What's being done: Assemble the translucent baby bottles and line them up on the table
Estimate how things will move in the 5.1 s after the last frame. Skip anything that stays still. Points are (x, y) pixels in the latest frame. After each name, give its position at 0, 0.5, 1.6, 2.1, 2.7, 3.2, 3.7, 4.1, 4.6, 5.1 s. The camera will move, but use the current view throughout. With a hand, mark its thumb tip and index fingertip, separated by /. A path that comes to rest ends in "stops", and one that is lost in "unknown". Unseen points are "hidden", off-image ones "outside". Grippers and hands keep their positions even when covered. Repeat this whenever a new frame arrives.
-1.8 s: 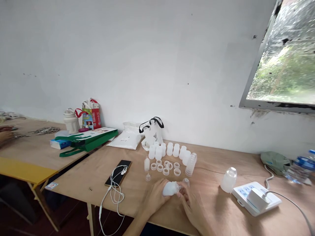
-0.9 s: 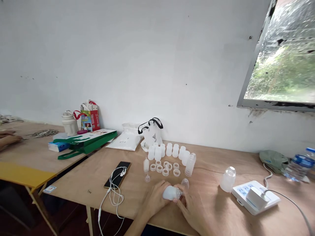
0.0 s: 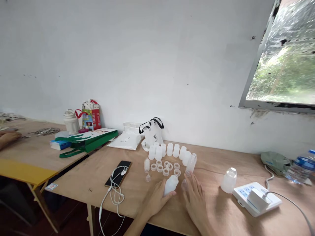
translucent baby bottle: (171, 185) (171, 185) (172, 193) (174, 194) (179, 192) (183, 193) (185, 193) (198, 186) (230, 191) (239, 192)
clear dome cap: (185, 184) (184, 185) (187, 189) (186, 188) (184, 186) (186, 183) (186, 184) (201, 178) (221, 180) (246, 182)
left hand: (173, 193)/(170, 181) (173, 193)/(170, 182) (177, 203)/(173, 190) (178, 201)/(174, 193) (180, 201)/(179, 194) (183, 207)/(181, 198) (183, 211)/(179, 203) (181, 209)/(182, 202) stops
right hand: (184, 189)/(184, 176) (183, 191)/(180, 182) (181, 189)/(182, 187) unknown

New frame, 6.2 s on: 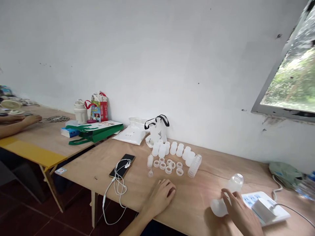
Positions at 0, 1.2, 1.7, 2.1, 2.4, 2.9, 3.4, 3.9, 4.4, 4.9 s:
translucent baby bottle: (220, 207) (227, 201) (235, 202) (235, 198) (238, 201) (237, 199) stops
clear dome cap: hidden (244, 211) (238, 190) (239, 187) (247, 194) (242, 191) stops
clear silicone nipple: hidden hidden (150, 158) (151, 158) (150, 157) (154, 169) hidden hidden hidden hidden
clear dome cap: hidden hidden hidden hidden hidden hidden (199, 158) (203, 162) (188, 180) (188, 193)
clear dome cap: hidden hidden hidden hidden hidden hidden (197, 161) (198, 163) (186, 180) (185, 182)
left hand: (173, 191)/(176, 192) (160, 169)/(162, 171) (152, 159)/(145, 152) (153, 157)/(152, 155) (153, 156)/(153, 154) (160, 168)/(159, 165) (153, 183)/(154, 179) (151, 183)/(153, 179) (157, 182)/(155, 180) (157, 183)/(156, 180)
right hand: (226, 193)/(221, 192) (236, 209)/(237, 204) (232, 191)/(239, 188) (230, 190)/(239, 187) (242, 188)/(258, 183) (211, 184)/(211, 179) (191, 163)/(198, 155) (195, 166)/(204, 161) (186, 180)/(188, 177) (187, 194)/(190, 184)

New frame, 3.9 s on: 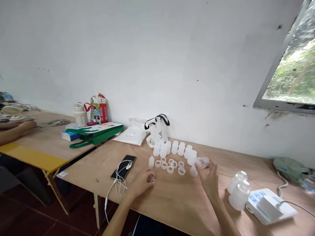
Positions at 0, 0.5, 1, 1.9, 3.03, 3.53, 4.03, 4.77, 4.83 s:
clear dome cap: (205, 161) (190, 180) (190, 192) stops
clear dome cap: (199, 162) (188, 180) stops
white screw ring: (170, 169) (170, 169) (170, 169) (161, 178) (162, 186) stops
translucent bottle body: (163, 151) (163, 151) (163, 151) (163, 151) (163, 152) (166, 156) (175, 185) stops
translucent bottle body: (168, 147) (168, 147) (168, 147) (168, 147) hidden (170, 149) (175, 173) stops
left hand: (153, 184)/(154, 180) (158, 183)/(157, 180) (159, 183)/(158, 180) (159, 183)/(157, 180) (155, 182)/(157, 180) stops
right hand: (196, 165)/(205, 160) (188, 180)/(190, 176) (189, 194)/(192, 183) (167, 187)/(160, 179) (165, 153)/(163, 146) (170, 157)/(170, 157) (182, 187)/(181, 183) (175, 205)/(180, 217) (175, 205)/(179, 217)

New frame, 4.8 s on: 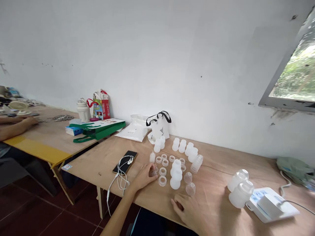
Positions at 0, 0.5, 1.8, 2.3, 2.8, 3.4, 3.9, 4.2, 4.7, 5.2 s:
clear silicone nipple: (153, 172) (155, 176) (155, 176) (156, 176) (159, 178) (158, 178) (162, 180) (164, 184) (165, 189) (167, 193)
white screw ring: (162, 181) (162, 181) (162, 181) (162, 181) (167, 178) (163, 174) (160, 176) (160, 179) (161, 180) (164, 180)
left hand: (157, 175)/(155, 171) (154, 167)/(153, 172) (153, 168)/(152, 173) (160, 170)/(157, 175) (166, 182)/(168, 175) (164, 182)/(162, 179) (166, 182)/(160, 181) (169, 184)/(158, 182) (169, 187)/(159, 183) (168, 183)/(163, 186)
right hand: (175, 199)/(179, 211) (183, 200)/(185, 209) (178, 196)/(178, 206) (177, 196)/(178, 206) (178, 196)/(178, 205) (177, 197)/(178, 206) (169, 202)/(166, 202) (169, 200)/(162, 194) (169, 193)/(165, 187) (172, 193)/(169, 197)

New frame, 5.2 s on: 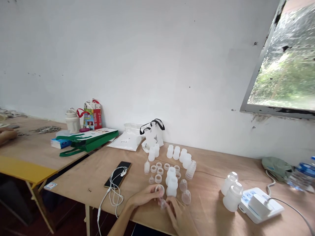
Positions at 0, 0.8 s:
left hand: (164, 193)/(159, 197) (165, 196)/(166, 194)

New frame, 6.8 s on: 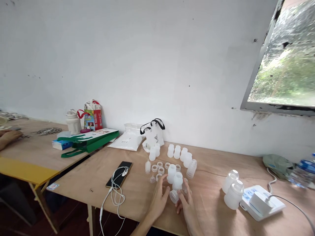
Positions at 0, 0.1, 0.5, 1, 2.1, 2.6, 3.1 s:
white screw ring: (174, 196) (174, 197) (173, 200) (175, 195) (180, 193) stops
translucent bottle body: (177, 182) (176, 182) (172, 183) (165, 184) (172, 195) stops
left hand: (168, 187)/(168, 176) (169, 187)/(168, 177) (171, 188)/(170, 177) (171, 188)/(166, 178) (178, 201)/(177, 192) (179, 203)/(177, 194) (179, 204)/(177, 194)

